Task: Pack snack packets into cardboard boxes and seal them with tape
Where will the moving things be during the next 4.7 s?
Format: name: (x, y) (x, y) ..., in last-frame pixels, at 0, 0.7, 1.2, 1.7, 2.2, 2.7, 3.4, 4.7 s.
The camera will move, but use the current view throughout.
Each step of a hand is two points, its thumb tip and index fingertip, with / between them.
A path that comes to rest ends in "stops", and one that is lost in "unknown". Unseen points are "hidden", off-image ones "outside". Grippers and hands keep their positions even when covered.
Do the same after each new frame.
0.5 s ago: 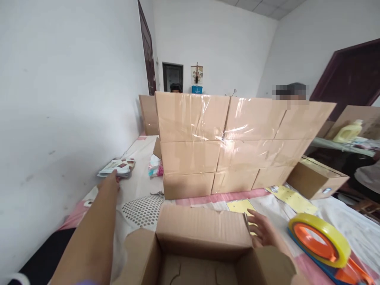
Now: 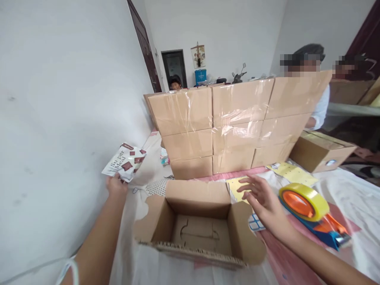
small cardboard box with flaps: (199, 226) (199, 226) (205, 239) (190, 244) (199, 282) (195, 283) (194, 256) (202, 261)
white Super Meal snack packets: hidden (227, 200) (278, 283) (182, 258) (203, 252) hidden hidden hidden
tape dispenser with yellow roll: (311, 212) (311, 212) (311, 212) (311, 212) (311, 212) (311, 212) (311, 212) (311, 224)
right hand: (245, 191)/(246, 178) (246, 247)/(237, 214) (292, 279)/(246, 222) (211, 248)/(204, 240) (272, 233)/(250, 219) (250, 253)/(228, 230) (223, 230)/(227, 188) (314, 226)/(310, 218)

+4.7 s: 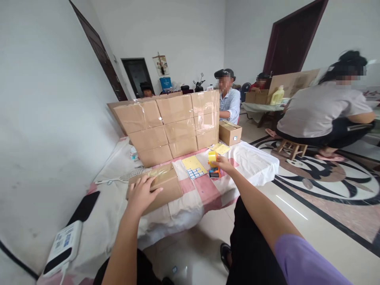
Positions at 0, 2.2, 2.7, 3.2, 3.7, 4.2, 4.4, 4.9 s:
tape dispenser with yellow roll: (214, 165) (204, 167) (219, 159) (214, 163) stops
left hand: (160, 187)/(157, 179) (209, 187)/(211, 189) (168, 179)/(173, 179) (163, 182)/(163, 176) (160, 183)/(159, 177) (159, 180)/(158, 176) (164, 187)/(159, 176) (163, 187)/(157, 176)
right hand: (210, 163)/(211, 162) (205, 153)/(206, 160) (219, 148)/(215, 154) (204, 159)/(207, 157) (185, 171)/(186, 174) (182, 140)/(177, 154) (160, 165)/(163, 166) (164, 171)/(167, 170)

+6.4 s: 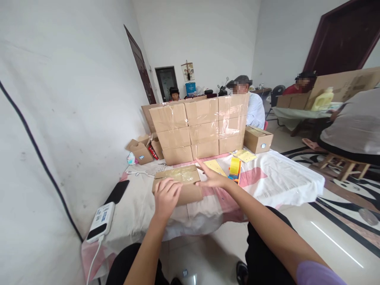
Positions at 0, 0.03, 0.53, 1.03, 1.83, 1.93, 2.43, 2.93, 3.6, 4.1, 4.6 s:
yellow sheet of blue-edged labels: (216, 168) (216, 168) (216, 168) (216, 168) (216, 168) (216, 168) (216, 168) (213, 170) (210, 171) (208, 174) (208, 175)
left hand: (179, 185)/(181, 187) (176, 184)/(178, 186) (172, 177)/(173, 177) (189, 175)/(190, 181) (150, 172)/(151, 168) (132, 177)/(131, 175) (134, 186)/(127, 191) (133, 184)/(131, 185) (150, 173)/(148, 174) (164, 171)/(162, 173) (170, 174)/(166, 174)
right hand: (197, 185)/(196, 158) (199, 180)/(199, 156) (217, 165)/(219, 162) unknown

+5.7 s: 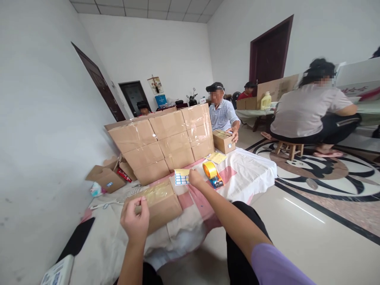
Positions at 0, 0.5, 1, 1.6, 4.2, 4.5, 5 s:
small cardboard box with flaps: (156, 204) (156, 204) (156, 204) (149, 207) (215, 142) stops
yellow sheet of blue-edged labels: (182, 177) (186, 183) (187, 181) stops
left hand: (143, 199)/(143, 200) (149, 200)/(149, 203) (151, 198)/(152, 202) (144, 199)/(144, 193) (168, 201)/(172, 202) (165, 205)/(171, 205) (154, 221)/(163, 218)
right hand: (192, 176)/(190, 174) (198, 181)/(194, 178) (195, 184)/(195, 185) (182, 193)/(181, 194) (195, 139)/(194, 137) (129, 166)/(127, 163) (109, 175)/(108, 175)

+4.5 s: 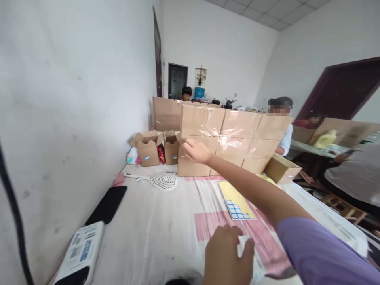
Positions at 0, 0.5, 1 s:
open cardboard box with scalloped flaps: (147, 149) (150, 147) (183, 166)
left hand: (250, 239)/(246, 238) (204, 238)/(210, 236) (207, 237)/(204, 229)
right hand: (186, 153)/(183, 149) (154, 150)/(152, 150) (215, 181)/(210, 174)

